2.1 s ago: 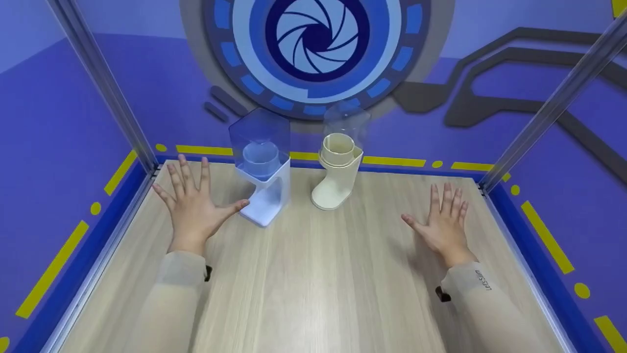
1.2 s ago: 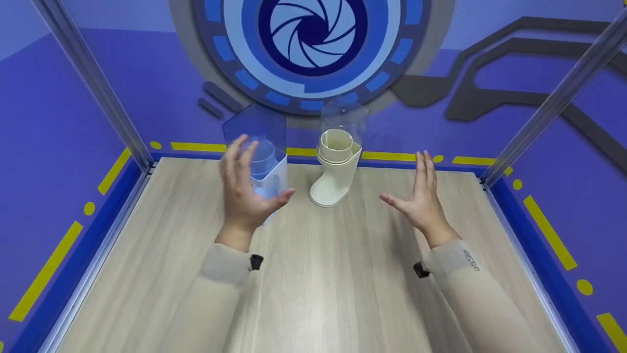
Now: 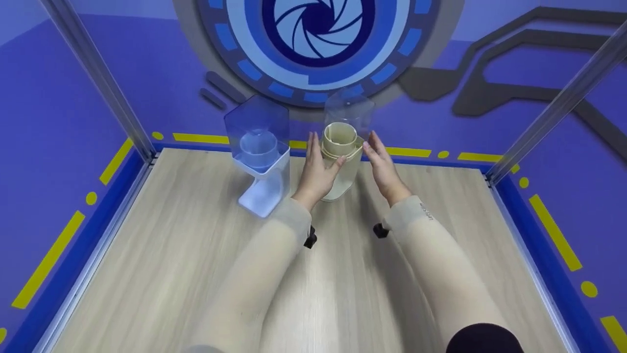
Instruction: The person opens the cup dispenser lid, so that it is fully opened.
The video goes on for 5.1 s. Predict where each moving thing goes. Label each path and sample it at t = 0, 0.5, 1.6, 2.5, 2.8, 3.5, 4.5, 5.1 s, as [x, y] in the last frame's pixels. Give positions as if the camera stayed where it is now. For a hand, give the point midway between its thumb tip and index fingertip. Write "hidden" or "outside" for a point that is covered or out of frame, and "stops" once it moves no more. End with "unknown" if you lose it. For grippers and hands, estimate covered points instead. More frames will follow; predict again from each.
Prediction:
cream cup dispenser base: [340, 162] [338, 162] [338, 179] [343, 204] [345, 203] [343, 203] [343, 205] [349, 210]
clear dispenser lid: [347, 120] [347, 119] [348, 136] [350, 163] [352, 163] [352, 162] [354, 167] [359, 172]
left hand: [333, 148] [333, 143] [335, 162] [337, 191] [341, 194] [334, 183] [334, 171] [335, 183]
right hand: [372, 141] [362, 137] [362, 156] [367, 183] [374, 180] [387, 165] [359, 173] [361, 178]

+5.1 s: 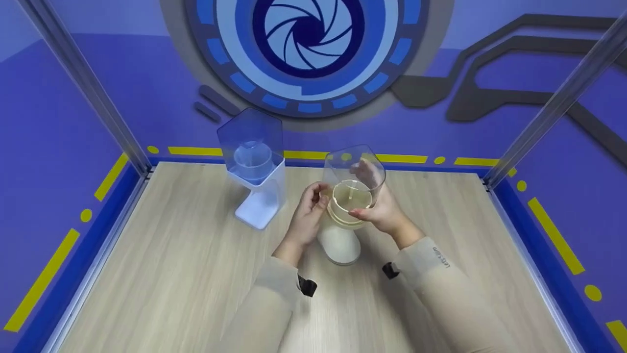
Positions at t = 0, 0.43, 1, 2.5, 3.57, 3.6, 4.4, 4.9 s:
cream cup dispenser base: [346, 221] [349, 222] [352, 224] [366, 225] stops
clear dispenser lid: [354, 181] [358, 182] [364, 186] [380, 191] stops
left hand: [330, 194] [333, 201] [336, 207] [360, 215] stops
right hand: [356, 188] [361, 192] [363, 201] [376, 205] [379, 188] stops

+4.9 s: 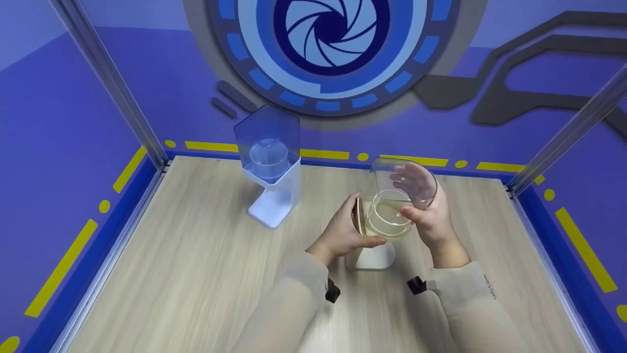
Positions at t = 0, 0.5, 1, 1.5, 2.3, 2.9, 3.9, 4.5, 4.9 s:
clear dispenser lid: [401, 192] [400, 191] [400, 191] [400, 191] [399, 191] [401, 192] [402, 191] [423, 178] [442, 175]
right hand: [403, 189] [402, 188] [403, 189] [403, 186] [402, 187] [404, 186] [404, 185] [428, 174] [449, 169]

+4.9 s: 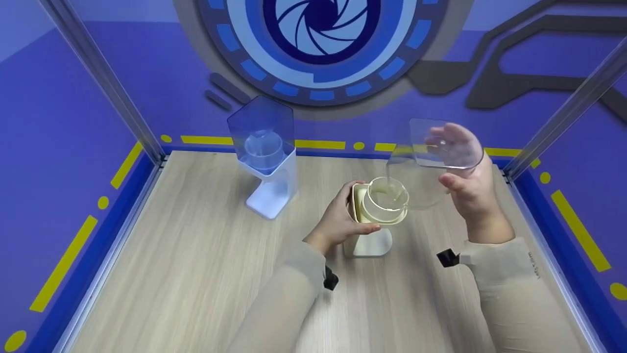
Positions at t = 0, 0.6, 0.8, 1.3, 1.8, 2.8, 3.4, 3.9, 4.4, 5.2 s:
cream cup dispenser base: [374, 216] [375, 217] [376, 216] [375, 217] [376, 217] [376, 216] [385, 207] [391, 202] stops
clear dispenser lid: [434, 161] [467, 170] [477, 173] [482, 177] [465, 192] [452, 201] [452, 202] [453, 201] [451, 200] [436, 204]
left hand: [375, 208] [376, 208] [376, 208] [375, 209] [376, 208] [376, 208] [385, 199] [391, 193] [386, 190] [326, 130]
right hand: [441, 154] [476, 163] [487, 166] [491, 172] [471, 187] [464, 200] [465, 200] [466, 201] [477, 193] [502, 145]

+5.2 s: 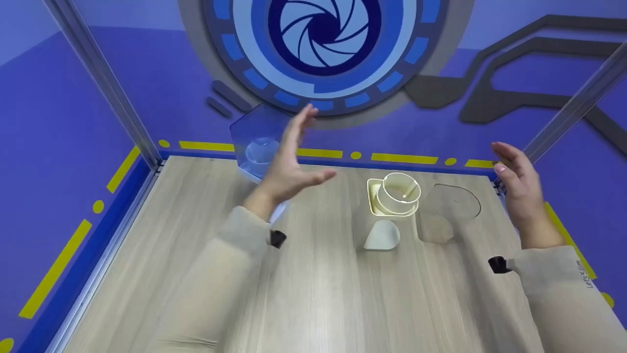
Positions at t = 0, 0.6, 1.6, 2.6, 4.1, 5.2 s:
blue cup dispenser with lid: [260, 162] [260, 162] [260, 162] [265, 164] [275, 193] [281, 201]
left hand: [329, 139] [231, 124] [235, 153] [247, 158] [256, 193] [268, 212]
right hand: [496, 157] [431, 139] [299, 156] [280, 156] [291, 190] [299, 195]

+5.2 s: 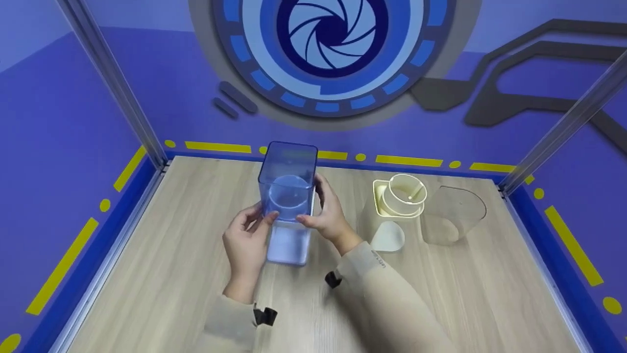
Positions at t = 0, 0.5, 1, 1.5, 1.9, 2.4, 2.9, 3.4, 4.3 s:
left hand: [274, 212] [269, 210] [264, 177] [275, 182] [269, 186] [269, 196] [275, 209] [278, 211] [289, 205]
right hand: [306, 195] [316, 192] [308, 209] [308, 207] [311, 207] [320, 204] [323, 202] [333, 187] [309, 170]

